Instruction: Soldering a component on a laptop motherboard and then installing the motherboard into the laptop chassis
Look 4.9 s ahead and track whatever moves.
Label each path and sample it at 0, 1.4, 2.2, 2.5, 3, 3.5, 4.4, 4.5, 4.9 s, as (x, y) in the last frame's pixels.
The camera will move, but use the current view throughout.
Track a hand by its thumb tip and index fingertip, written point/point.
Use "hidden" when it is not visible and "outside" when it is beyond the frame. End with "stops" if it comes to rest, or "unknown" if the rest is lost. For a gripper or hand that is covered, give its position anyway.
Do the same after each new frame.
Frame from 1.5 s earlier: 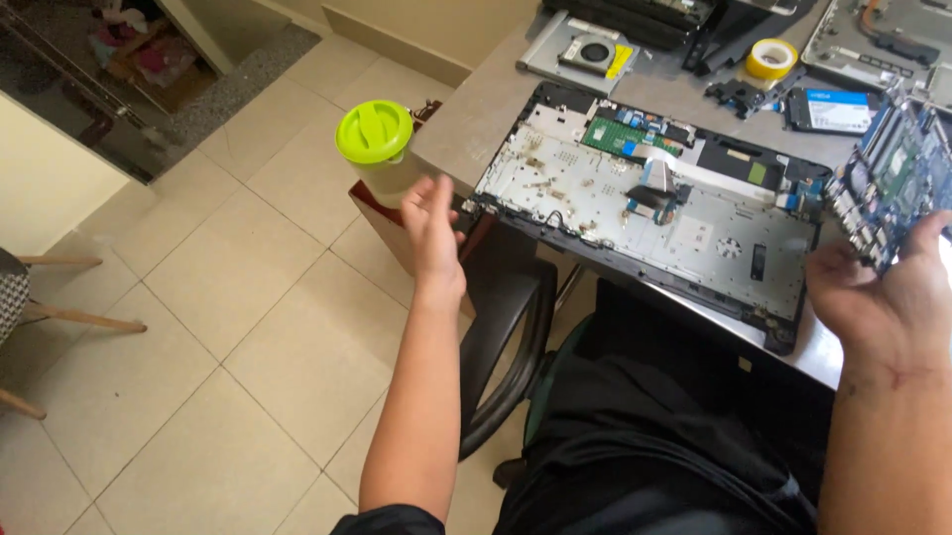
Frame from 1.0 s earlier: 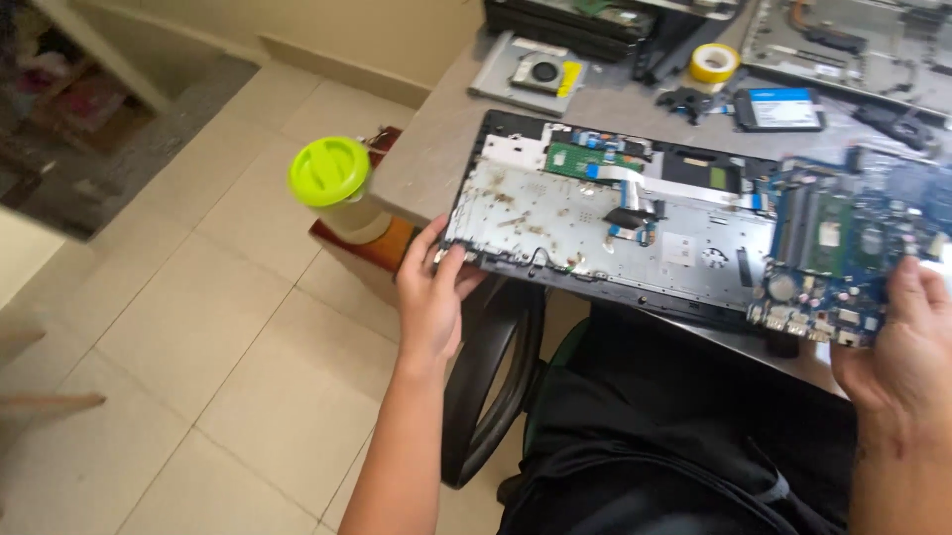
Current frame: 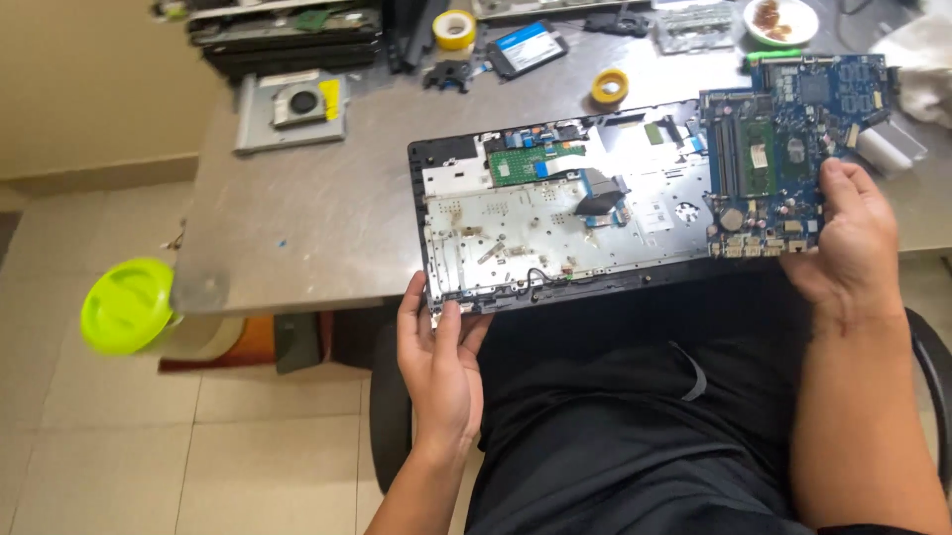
blue laptop motherboard: (784, 153) (831, 218) (702, 176) (698, 186) (678, 214) (624, 237) (887, 104) (907, 95) (907, 92)
black laptop chassis with metal keyboard plate: (595, 208) (713, 225) (746, 245) stops
left hand: (449, 308)/(423, 275) (604, 279)/(583, 224) (627, 308)/(613, 246) (629, 302)/(609, 222) (567, 219)/(546, 173) (527, 243)/(541, 212) (743, 167)/(751, 144) (764, 167)/(770, 141) (770, 166)/(769, 135)
right hand: (829, 164)/(824, 177) (867, 245)/(845, 236) (751, 173)/(759, 192) (744, 187)/(741, 199) (728, 212)/(722, 222) (716, 254)/(689, 235) outside outside outside

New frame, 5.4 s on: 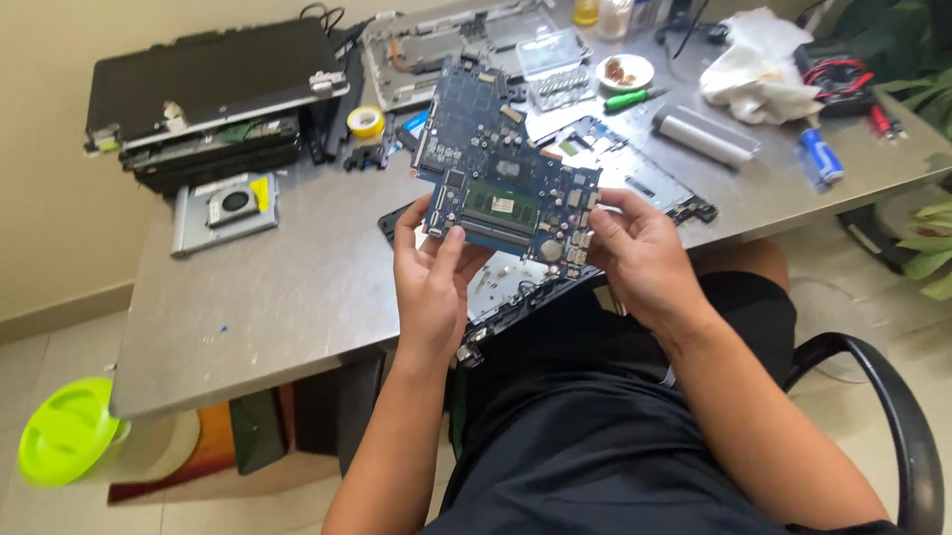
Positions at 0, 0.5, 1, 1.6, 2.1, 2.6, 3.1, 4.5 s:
blue laptop motherboard: (503, 171) (439, 182) (427, 207) (469, 228) (485, 231) (482, 251) (485, 265) (491, 155)
left hand: (451, 231)/(430, 201) (391, 235)/(370, 211) (416, 272)/(376, 249) (447, 266)/(392, 245) (438, 273)/(399, 234) (404, 291)/(402, 262) (415, 304)/(402, 271) (435, 212)/(388, 167)
right hand: (601, 213)/(594, 198) (555, 221)/(542, 189) (518, 252)/(505, 176) (556, 278)/(533, 189) (567, 280)/(546, 194) (562, 292)/(540, 206) (562, 306)/(546, 226) (550, 197)/(552, 173)

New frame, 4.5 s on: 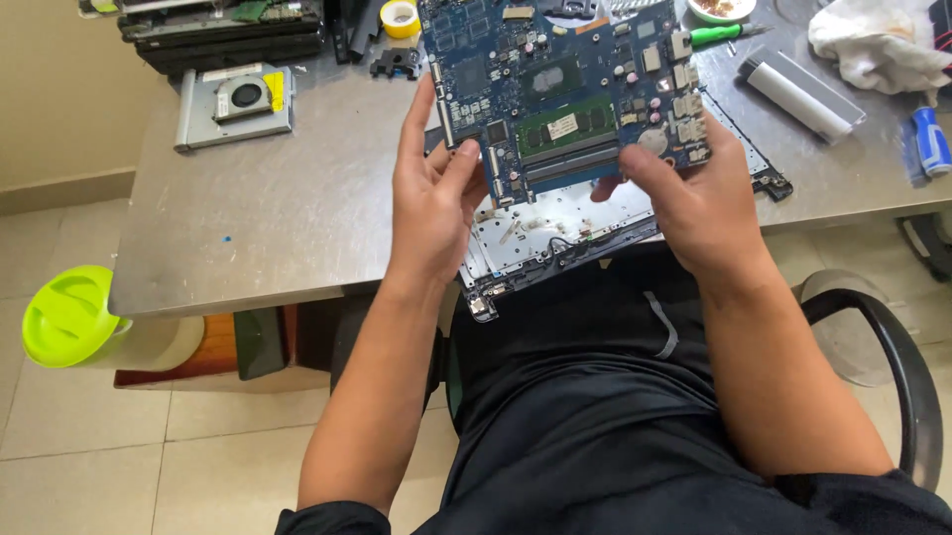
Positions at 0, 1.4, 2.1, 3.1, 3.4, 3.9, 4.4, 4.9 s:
blue laptop motherboard: (553, 86) (498, 72) (480, 67) (555, 107) (548, 113) (483, 83) (446, 72) (386, 132)
left hand: (473, 148)/(424, 83) (413, 145)/(433, 119) (408, 146)/(424, 119) (587, 170)/(540, 94) (470, 129)/(432, 94) (449, 113)/(426, 100) (418, 104)/(384, 93) (380, 118)/(387, 90)
right hand: (619, 153)/(625, 121) (596, 165)/(623, 102) (569, 182)/(597, 106) (637, 140)/(607, 124) (649, 123)/(614, 117) (664, 62)/(635, 37) (609, 147)/(588, 120) (614, 118)/(590, 105)

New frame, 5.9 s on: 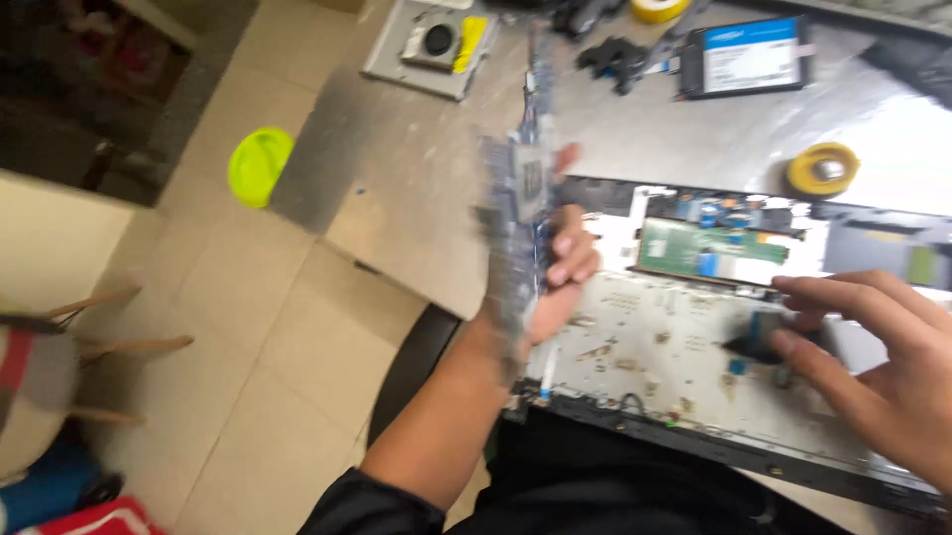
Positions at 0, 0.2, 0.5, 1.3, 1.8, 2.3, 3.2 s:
blue laptop motherboard: (521, 201) (664, 213) (707, 218) (639, 320) (644, 318) (643, 312) outside
left hand: (489, 225)/(577, 154) (578, 185)/(571, 143) (606, 200)/(583, 150) (555, 312)/(540, 264) (554, 300)/(542, 277) (547, 292)/(540, 270) (598, 245)/(597, 194)
right hand: (783, 338)/(784, 283) (883, 389)/(856, 271) (847, 361)/(868, 284) (750, 450)/(784, 322) (743, 423)/(788, 322) (755, 405)/(781, 307) outside

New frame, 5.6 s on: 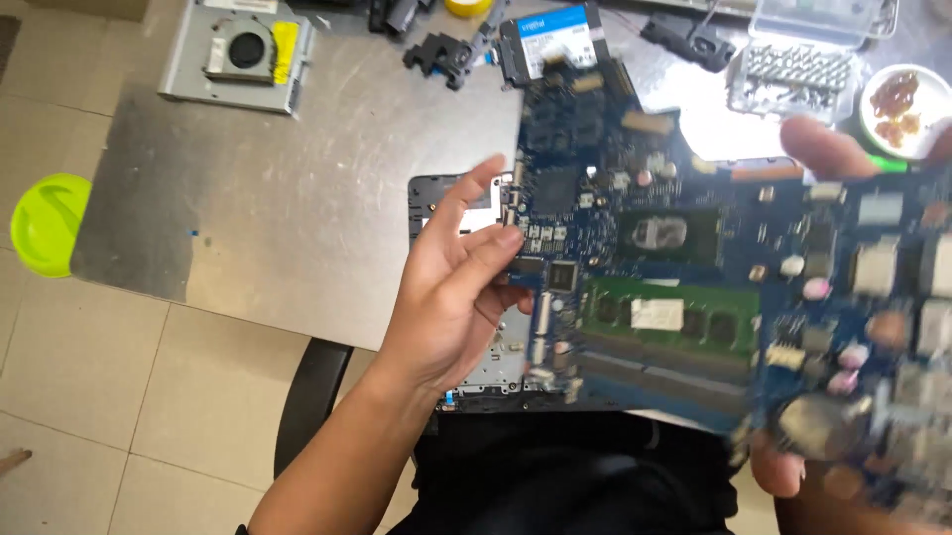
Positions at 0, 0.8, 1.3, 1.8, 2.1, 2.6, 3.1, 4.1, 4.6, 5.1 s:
blue laptop motherboard: (692, 260) (736, 197) (603, 191) (475, 233) (465, 238) (518, 238) (557, 241) (773, 177) (667, 205) (535, 267)
left hand: (515, 229)/(501, 164) (666, 386)/(673, 189) (482, 214)/(496, 182) (350, 206)/(375, 158) (348, 213)/(361, 155) (392, 207)/(400, 144) (376, 198)/(415, 159) (508, 210)/(654, 60) (487, 202)/(549, 81) (395, 224)/(413, 203)
right hand: (866, 412)/(797, 367) (789, 261)/(786, 251) (720, 306)/(781, 205) (637, 308)/(645, 218) (615, 318)/(631, 205) (638, 293)/(644, 204) (687, 265)/(685, 190) (789, 325)/(699, 296) (697, 255)/(685, 201) (665, 298)/(668, 227)

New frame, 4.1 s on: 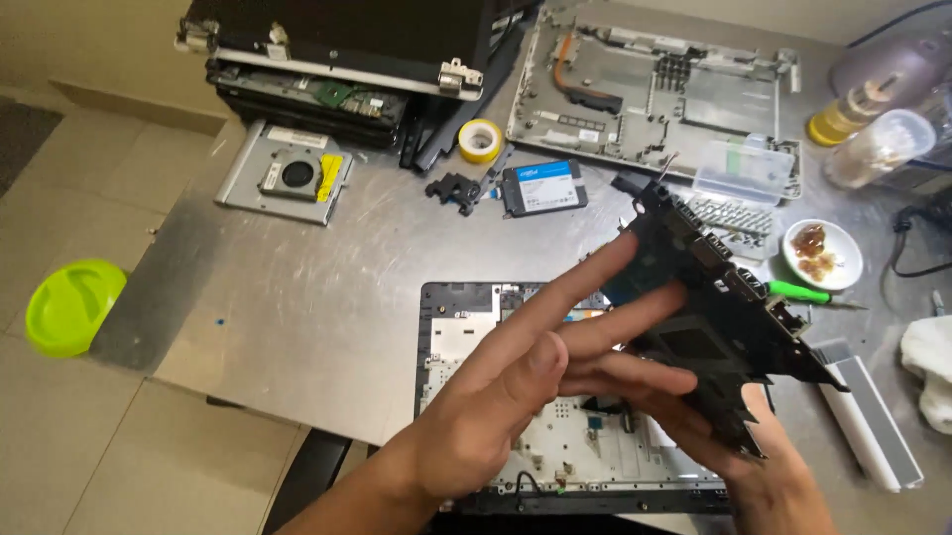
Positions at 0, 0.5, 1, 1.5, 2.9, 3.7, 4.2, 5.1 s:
blue laptop motherboard: (714, 305) (638, 321) (533, 366) (510, 376) (512, 373) (525, 372) (517, 379) (515, 375)
left hand: (553, 334)/(623, 239) (523, 322)/(555, 238) (418, 324)/(431, 307) (431, 356)/(420, 328) (495, 401)/(495, 320) (531, 429)/(547, 344) (561, 461)/(568, 370) (546, 469)/(569, 409)
right hand: (752, 428)/(673, 399) (667, 362)/(654, 316) (643, 398)/(641, 337) (610, 427)/(614, 359) (621, 395)/(599, 344) (618, 405)/(610, 353) (600, 459)/(602, 388) (601, 412)/(611, 405)

